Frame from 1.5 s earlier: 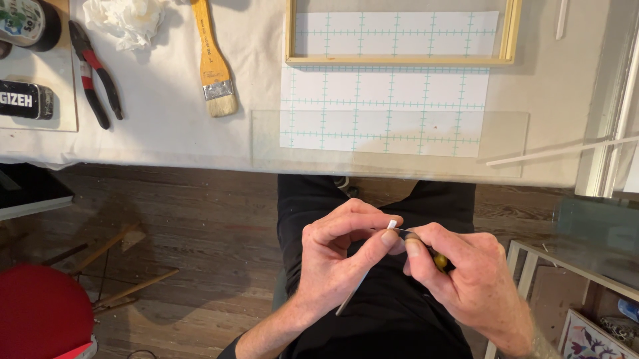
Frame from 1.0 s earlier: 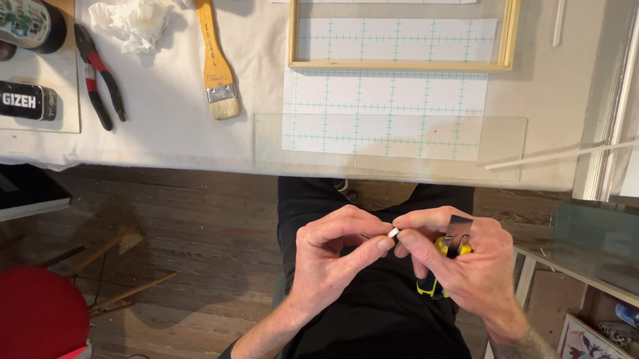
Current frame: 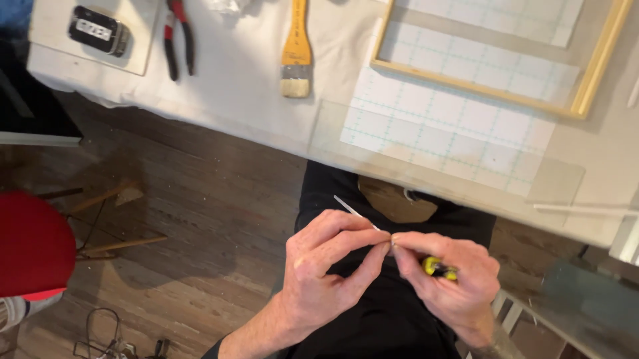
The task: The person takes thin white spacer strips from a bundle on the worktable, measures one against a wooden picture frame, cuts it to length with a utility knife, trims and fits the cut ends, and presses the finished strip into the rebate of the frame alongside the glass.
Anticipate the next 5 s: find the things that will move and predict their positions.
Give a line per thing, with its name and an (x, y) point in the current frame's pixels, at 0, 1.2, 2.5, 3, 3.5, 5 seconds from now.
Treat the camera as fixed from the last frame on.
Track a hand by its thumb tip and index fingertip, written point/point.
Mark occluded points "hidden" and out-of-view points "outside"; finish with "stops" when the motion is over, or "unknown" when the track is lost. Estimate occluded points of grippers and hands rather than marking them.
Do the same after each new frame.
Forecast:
thin white spacer strip: (361, 217) (326, 223) hidden hidden hidden (466, 261)
yellow and black utility knife: (437, 267) (389, 259) hidden hidden hidden (513, 292)
left hand: (383, 243)/(381, 232) (252, 214)/(249, 213) (259, 139)/(255, 138) (258, 130)/(253, 130) (297, 178)/(299, 177) (465, 263)/(469, 255)
right hand: (397, 241)/(402, 232) (388, 220)/(390, 215) unknown

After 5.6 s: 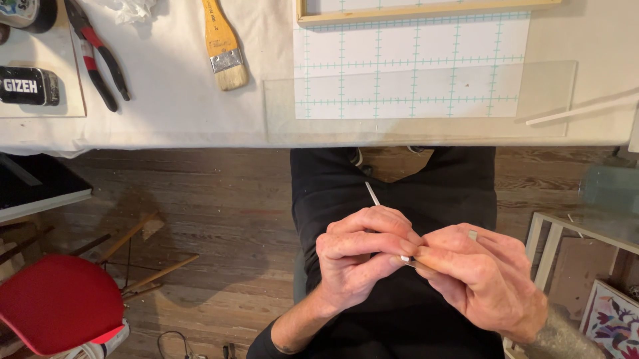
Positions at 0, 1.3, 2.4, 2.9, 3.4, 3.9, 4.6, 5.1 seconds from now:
thin white spacer strip: (379, 209) (366, 203) (315, 222) (293, 235) (302, 237) (313, 237) (360, 202) (400, 152)
left hand: (408, 259)/(408, 249) (402, 264)/(402, 252) (402, 267)/(400, 251) (398, 267)/(396, 251) (405, 264)/(403, 250) (412, 255)/(410, 243) (449, 223)/(452, 209) (481, 178)/(493, 164)
right hand: (411, 266)/(430, 249) (405, 262)/(422, 246) (408, 263)/(425, 242) (411, 262)/(419, 240) (409, 260)/(424, 242) (412, 255)/(426, 238) (441, 226)/(454, 220) (488, 197)/(493, 192)

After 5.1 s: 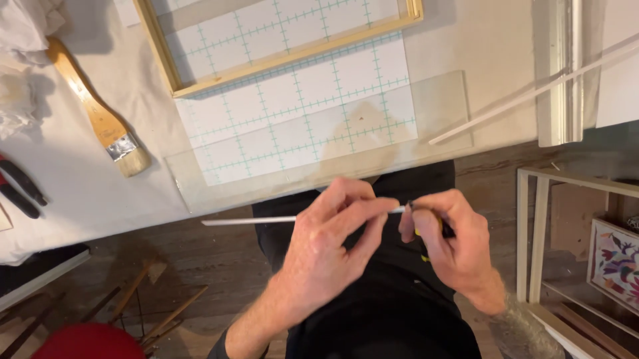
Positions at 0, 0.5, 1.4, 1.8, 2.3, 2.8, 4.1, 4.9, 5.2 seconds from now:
thin white spacer strip: (296, 217) (294, 171) stops
yellow and black utility knife: (427, 237) (437, 235) (421, 191) (412, 187) (409, 183) (414, 185) (412, 186) (416, 184) (425, 188)
left hand: (386, 220)/(391, 206) (371, 164)/(379, 146) (373, 168)/(382, 147) (379, 169)/(387, 149) (378, 174)/(387, 150) (378, 178)/(388, 152) stops
right hand: (414, 217)/(417, 213) (436, 205)/(427, 199) (409, 190)/(416, 155) (405, 195)/(410, 158) (399, 196)/(398, 159) (397, 198)/(398, 165) (402, 207)/(399, 166) (403, 209)/(399, 165) (406, 203)/(405, 165)

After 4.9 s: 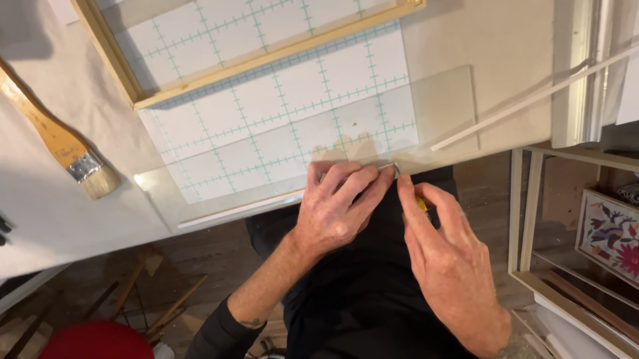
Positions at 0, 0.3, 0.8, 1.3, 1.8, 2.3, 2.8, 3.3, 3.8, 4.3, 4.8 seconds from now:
thin white spacer strip: (287, 197) (286, 201) (270, 218) outside outside outside (163, 352) outside outside outside outside
yellow and black utility knife: (421, 204) (432, 210) (429, 199) (366, 267) (204, 307) (249, 351) (266, 316) (254, 336) (285, 327) outside outside
left hand: (378, 197)/(388, 173) (376, 197)/(388, 177) (363, 198)/(364, 185) outside outside outside outside outside outside outside outside
right hand: (408, 230)/(402, 185) (411, 224)/(409, 187) (400, 183)/(422, 167) (338, 253)/(352, 240) (207, 303)/(194, 304) outside (241, 328)/(237, 319) (228, 349)/(226, 341) (267, 325)/(255, 311) outside outside

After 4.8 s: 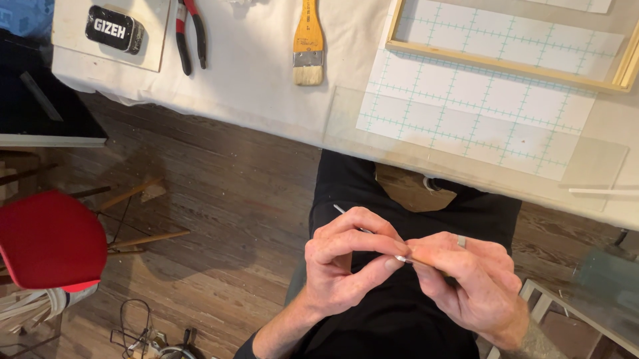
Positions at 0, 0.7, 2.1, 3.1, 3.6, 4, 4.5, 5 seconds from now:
thin white spacer strip: (367, 231) (386, 249) (348, 230) (348, 208) (344, 208) (334, 214) (305, 232) (320, 230)
yellow and black utility knife: (444, 274) (454, 274) (422, 267) (409, 276) (409, 270) (413, 272) (415, 267) (422, 271)
left hand: (400, 258)/(399, 247) (387, 253)/(385, 239) (374, 252)/(370, 241) (391, 262)/(389, 253) (392, 261)/(389, 251) (396, 266)/(391, 252) (393, 265)/(393, 252) (403, 268)/(399, 254)
right hand: (412, 254)/(423, 248) (418, 253)/(425, 249) (384, 246)/(393, 237) (392, 265)/(409, 246) (394, 266)/(406, 246) (399, 262)/(412, 246) (408, 258)/(413, 242) (399, 266)/(412, 250)

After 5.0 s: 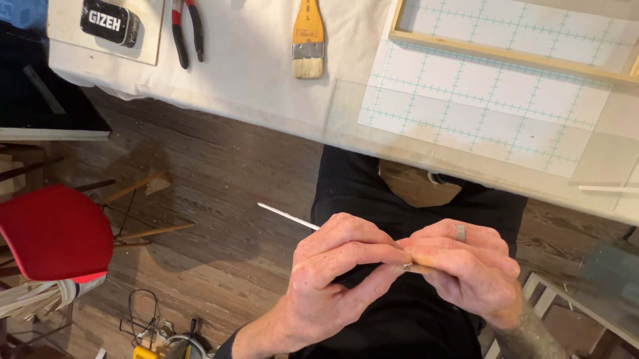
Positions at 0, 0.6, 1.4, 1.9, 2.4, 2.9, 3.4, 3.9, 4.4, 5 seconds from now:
thin white spacer strip: (318, 228) (300, 240) (344, 236) (397, 218) (426, 214) (435, 157) (456, 152) stops
yellow and black utility knife: (424, 269) (441, 265) (458, 250) (483, 270) (531, 285) (538, 296) (566, 254) (560, 233) (544, 223) (547, 225)
left hand: (404, 267)/(400, 253) (404, 262)/(400, 248) (417, 241)/(419, 229) (457, 228)/(463, 211) (486, 218)/(501, 197) (512, 184)/(538, 169) (522, 186)/(552, 171) (519, 190)/(546, 175) (522, 193)/(548, 177) (518, 195)/(543, 179)
right hand: (400, 264)/(413, 247) (410, 255)/(416, 245) (424, 236)/(430, 230) (468, 230)/(464, 225) (529, 227)/(507, 223) (556, 244)/(526, 235) (552, 248)/(585, 208) (537, 231)/(571, 206) (521, 226)/(547, 198) (519, 226)/(542, 197)

